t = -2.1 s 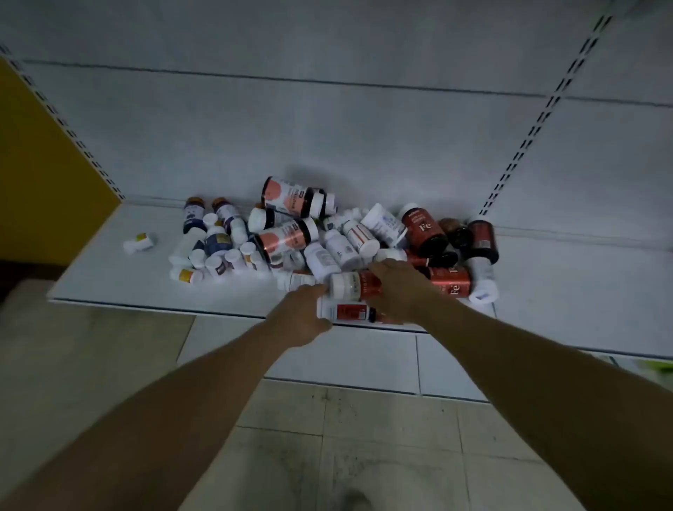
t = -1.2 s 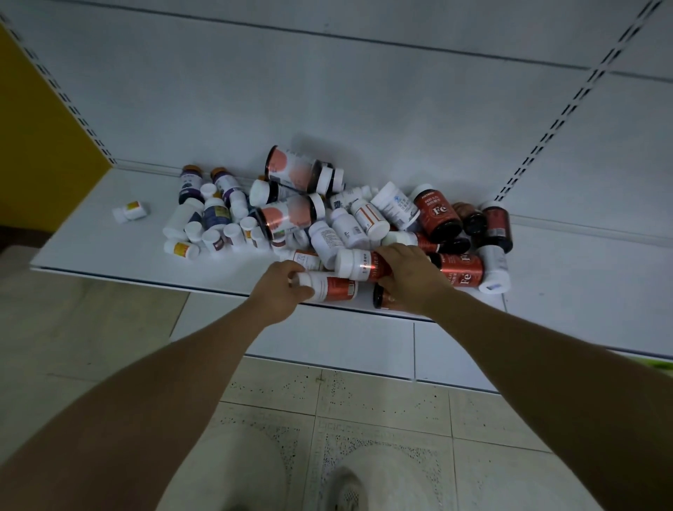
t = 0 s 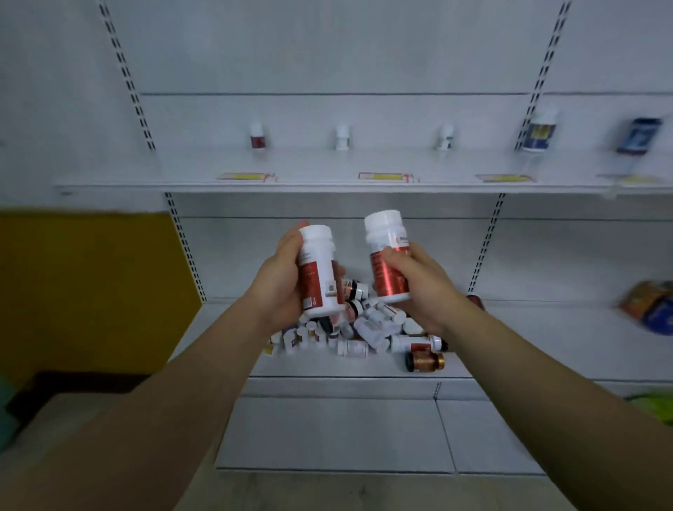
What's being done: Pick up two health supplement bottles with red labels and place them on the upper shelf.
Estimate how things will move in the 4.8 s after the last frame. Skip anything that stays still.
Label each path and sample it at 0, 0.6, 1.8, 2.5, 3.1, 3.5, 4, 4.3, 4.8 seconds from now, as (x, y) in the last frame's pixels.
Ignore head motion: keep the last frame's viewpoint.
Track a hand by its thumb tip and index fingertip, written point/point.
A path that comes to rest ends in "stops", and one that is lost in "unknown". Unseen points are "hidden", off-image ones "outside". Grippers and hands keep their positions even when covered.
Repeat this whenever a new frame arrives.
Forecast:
white bottle with red label: (319, 272) (405, 170) outside outside outside outside outside outside outside
white bottle with red label: (389, 256) (533, 157) outside outside outside outside outside outside outside
left hand: (307, 229)/(327, 239) (389, 143)/(423, 156) outside outside outside outside outside outside outside
right hand: (381, 252)/(381, 244) (494, 137)/(487, 138) outside outside outside outside outside outside outside

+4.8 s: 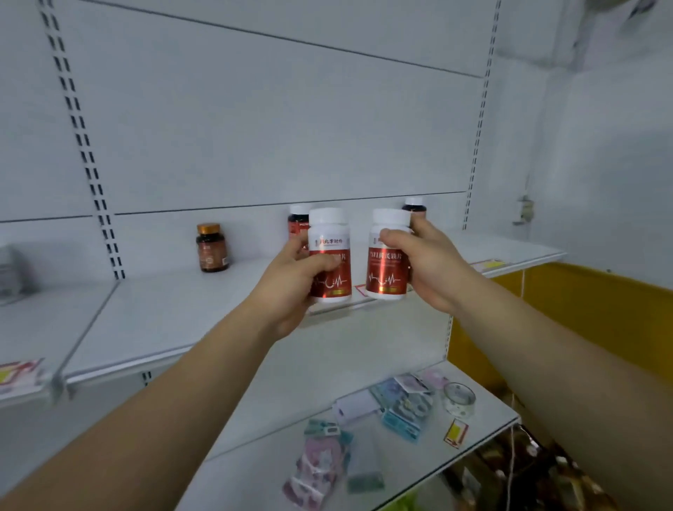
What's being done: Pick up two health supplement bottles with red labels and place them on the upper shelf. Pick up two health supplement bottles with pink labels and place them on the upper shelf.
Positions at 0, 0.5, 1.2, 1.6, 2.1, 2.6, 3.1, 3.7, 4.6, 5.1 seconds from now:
white bottle with red label: (329, 256) (114, 295) hidden hidden hidden hidden hidden hidden hidden hidden
white bottle with red label: (388, 254) (197, 269) hidden hidden hidden hidden hidden hidden hidden hidden
left hand: (337, 263)/(333, 234) (123, 303)/(115, 269) unknown
right hand: (376, 236)/(379, 221) (179, 249)/(175, 237) unknown

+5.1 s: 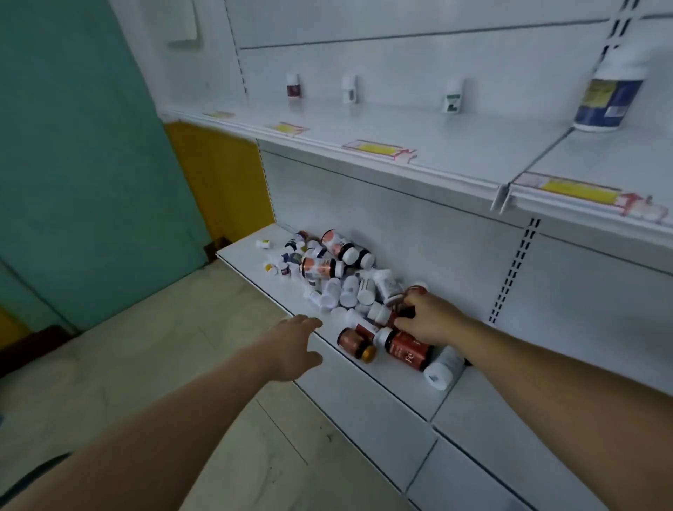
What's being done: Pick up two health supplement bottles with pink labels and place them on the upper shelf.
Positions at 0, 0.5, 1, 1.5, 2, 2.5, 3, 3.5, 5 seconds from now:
dark bottle with pink label: (321, 268) (321, 268) (322, 266) (284, 231) (201, 209) (188, 188) hidden hidden hidden
dark bottle with pink label: (339, 247) (339, 247) (335, 242) (326, 221) (237, 239) (189, 222) hidden hidden hidden
left hand: (325, 353)/(321, 315) (290, 275)/(297, 256) (312, 277)/(318, 257) (281, 245)/(282, 235) (202, 243)/(210, 211) (188, 226)/(225, 191) unknown
right hand: (390, 321)/(397, 304) (337, 273)/(356, 267) (334, 253)/(346, 243) (327, 218)/(353, 211) (257, 216)/(269, 207) (245, 147)/(254, 163) unknown

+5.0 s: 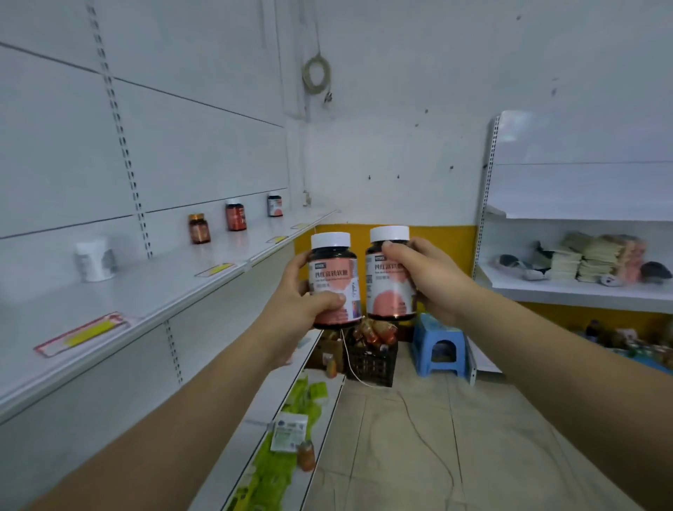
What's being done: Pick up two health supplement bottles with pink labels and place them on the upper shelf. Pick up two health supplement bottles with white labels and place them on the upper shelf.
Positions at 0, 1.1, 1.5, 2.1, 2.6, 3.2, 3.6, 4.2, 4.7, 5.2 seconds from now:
dark bottle with pink label: (333, 280) (319, 199) (309, 201) (306, 196) (304, 196) (322, 193) hidden hidden hidden hidden
dark bottle with pink label: (390, 274) (334, 190) (317, 195) (306, 193) (305, 192) (323, 192) hidden hidden hidden hidden
left hand: (339, 299)/(320, 250) (323, 204)/(311, 191) (305, 211)/(290, 198) (297, 209)/(282, 198) (295, 208)/(274, 197) (309, 225)/(290, 218) (340, 310)/(317, 313) unknown
right hand: (380, 246)/(384, 248) (330, 183)/(328, 181) (302, 193)/(298, 191) (286, 197)/(280, 194) (284, 192)/(278, 191) (288, 208)/(266, 202) (315, 293)/(278, 294) unknown

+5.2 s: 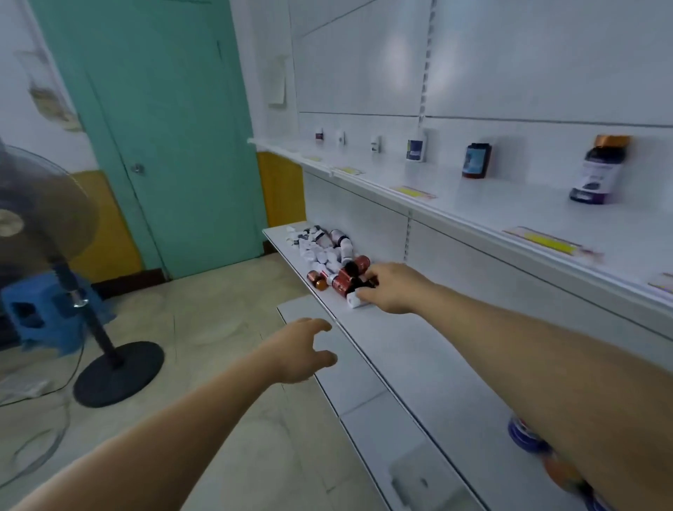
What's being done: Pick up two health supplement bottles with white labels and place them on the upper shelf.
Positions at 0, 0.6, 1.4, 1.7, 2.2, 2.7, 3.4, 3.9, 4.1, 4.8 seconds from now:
white bottle with white and blue label: hidden hidden (314, 250) (315, 249) (289, 206) (242, 163) (246, 134) (267, 140) (266, 143) (272, 182)
white bottle with white and blue label: hidden hidden (324, 253) (326, 251) (302, 208) (255, 166) (259, 132) (267, 137) (263, 139) (252, 186)
left hand: (337, 354)/(330, 321) (262, 261)/(266, 253) (314, 248)/(313, 250) (316, 248)/(317, 248) (285, 207)/(293, 205) (239, 165)/(247, 158) (243, 138)/(250, 129) (263, 143)/(273, 133) (262, 147)/(271, 136) (263, 188)/(286, 161)
right hand: (353, 292)/(366, 275) (294, 243)/(307, 245) (315, 258)/(326, 247) (319, 255)/(327, 246) (302, 207)/(307, 200) (255, 161)/(257, 162) (260, 119)/(259, 123) (268, 123)/(271, 128) (265, 126)/(267, 129) (254, 154)/(269, 168)

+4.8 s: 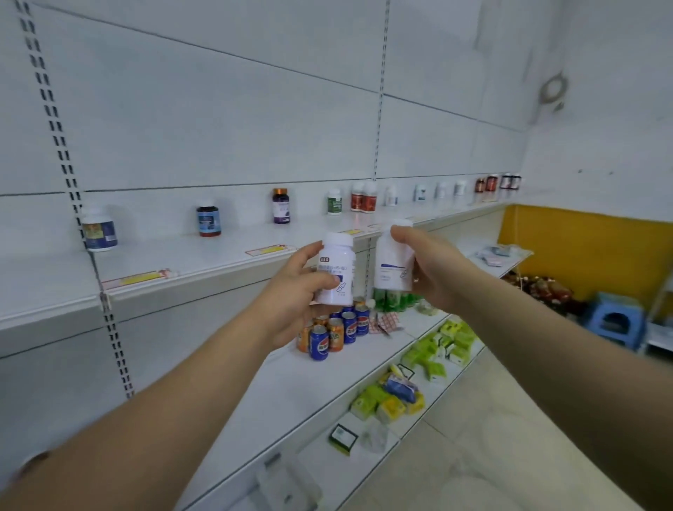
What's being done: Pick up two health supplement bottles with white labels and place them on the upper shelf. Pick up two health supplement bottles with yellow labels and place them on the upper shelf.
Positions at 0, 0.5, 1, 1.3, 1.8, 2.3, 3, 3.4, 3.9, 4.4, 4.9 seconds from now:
white bottle with white and blue label: (334, 270) (402, 234) (467, 218) (507, 210) (487, 192) (430, 197) (403, 198) (401, 197) hidden hidden hidden
white bottle with white and blue label: (394, 256) (440, 229) (497, 214) (535, 205) (506, 193) (434, 191) (402, 194) (400, 194) hidden hidden hidden
left hand: (337, 281)/(330, 243) (402, 241)/(400, 220) (469, 226)/(464, 208) (510, 217)/(503, 200) (490, 198)/(482, 186) (434, 202)/(425, 189) (407, 203)/(397, 192) (407, 203)/(393, 191) (423, 201)/(406, 191) (432, 312)/(402, 307) (261, 469)/(204, 489)
right hand: (388, 230)/(382, 238) (436, 210)/(433, 218) (497, 200)/(494, 204) (535, 191)/(530, 194) (504, 182)/(502, 185) (433, 183)/(429, 184) (402, 189)/(398, 189) (401, 187)/(397, 189) (407, 178)/(393, 172) (411, 275)/(373, 265) (202, 418)/(162, 411)

